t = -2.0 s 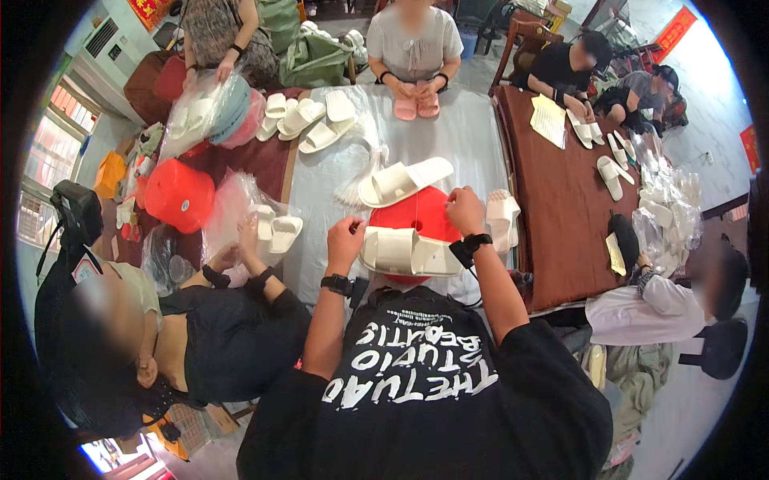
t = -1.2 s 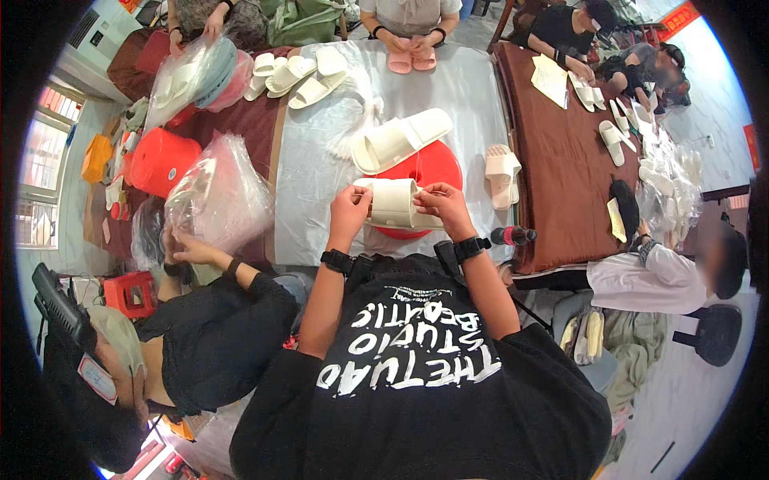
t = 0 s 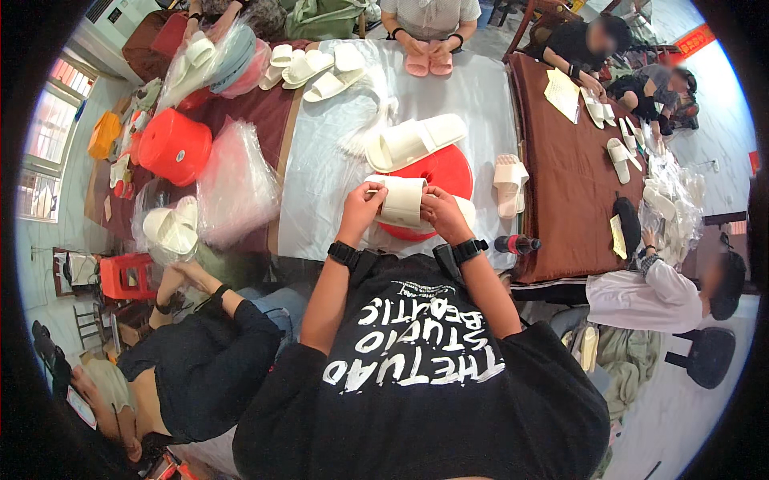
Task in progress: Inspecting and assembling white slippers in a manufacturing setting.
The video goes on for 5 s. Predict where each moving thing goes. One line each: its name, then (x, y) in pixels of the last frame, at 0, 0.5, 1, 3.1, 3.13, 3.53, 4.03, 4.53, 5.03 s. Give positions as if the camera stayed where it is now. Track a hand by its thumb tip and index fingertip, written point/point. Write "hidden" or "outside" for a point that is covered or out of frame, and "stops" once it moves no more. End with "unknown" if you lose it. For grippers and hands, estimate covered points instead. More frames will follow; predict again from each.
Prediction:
white slide slipper: (415, 203) (414, 203) (427, 205) stops
thin white plastic tie: (398, 191) (394, 183) (378, 184) (386, 185) stops
right hand: (421, 192)/(421, 192) (414, 187)/(420, 176) (386, 195)/(385, 190) (393, 188)/(400, 191) stops

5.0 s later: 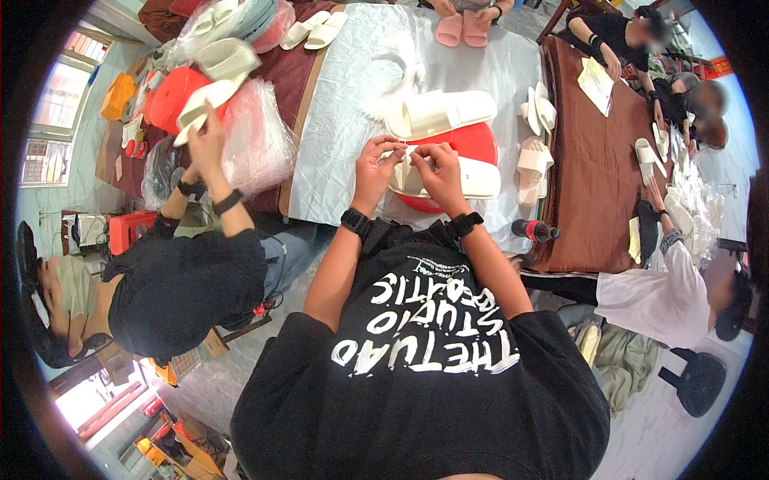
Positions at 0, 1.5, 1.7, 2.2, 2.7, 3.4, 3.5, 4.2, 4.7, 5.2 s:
left hand: (400, 149)/(403, 143) (404, 155)/(403, 153) (405, 156)/(404, 154) (405, 157)/(405, 155) (404, 157)/(403, 156) stops

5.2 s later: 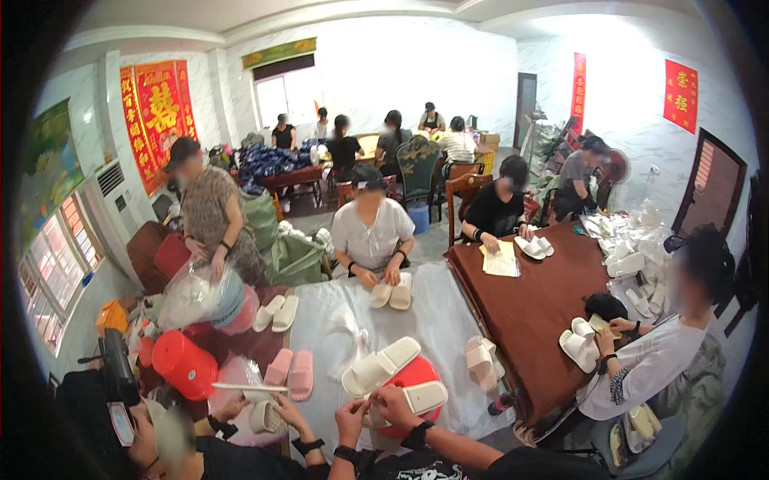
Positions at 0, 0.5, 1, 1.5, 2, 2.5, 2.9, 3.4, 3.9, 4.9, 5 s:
right hand: (374, 401)/(373, 398) (375, 405)/(373, 402) (371, 406)/(368, 402) (452, 316)/(439, 305) (650, 371)/(676, 357) (668, 309)/(654, 315) (658, 334)/(656, 341) (642, 386)/(660, 382) (637, 369)/(639, 392) (408, 427)/(389, 387) (408, 427)/(389, 387)

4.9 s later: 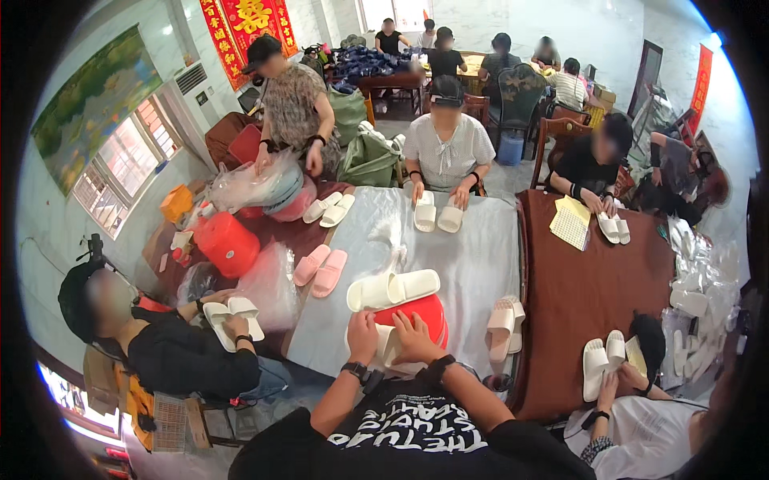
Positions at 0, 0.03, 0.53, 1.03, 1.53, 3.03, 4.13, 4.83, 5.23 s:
left hand: (370, 316)/(371, 316) (371, 316)/(371, 316) (370, 317)/(372, 317) (368, 316)/(372, 318) (368, 318)/(371, 318) (365, 321)/(369, 316) (371, 320)/(372, 307) (384, 324)/(373, 304) (378, 315)/(364, 299)
right hand: (395, 363)/(395, 315) (395, 362)/(395, 315) (398, 360)/(393, 321) (400, 341)/(402, 328) (404, 330)/(409, 326) (410, 319)/(411, 319) (416, 322)/(418, 320) (415, 323)/(418, 322) (410, 325)/(413, 324)

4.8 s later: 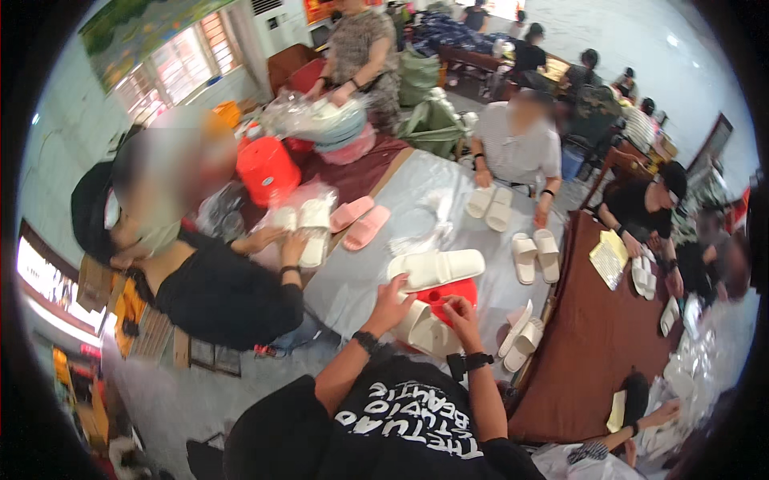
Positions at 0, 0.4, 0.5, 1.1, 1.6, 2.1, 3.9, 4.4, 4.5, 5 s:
white slide slipper: (435, 268) (435, 268) (435, 268) (440, 270) (439, 275) hidden hidden (448, 288) stops
left hand: (414, 298)/(409, 275) (411, 287)/(400, 266) (410, 286)/(400, 267) (422, 297)/(410, 274) (417, 291)/(408, 274) (423, 286)/(413, 273) (418, 287)/(414, 272) (408, 295)/(407, 283) (407, 295)/(406, 283) (403, 298)/(405, 290)
right hand: (444, 306)/(447, 306) (438, 306)/(442, 306) (437, 306)/(440, 306) (436, 305)/(438, 304) (434, 304)/(434, 304) (427, 294)/(427, 289) (437, 303)/(440, 300) (440, 307)/(438, 303) stops

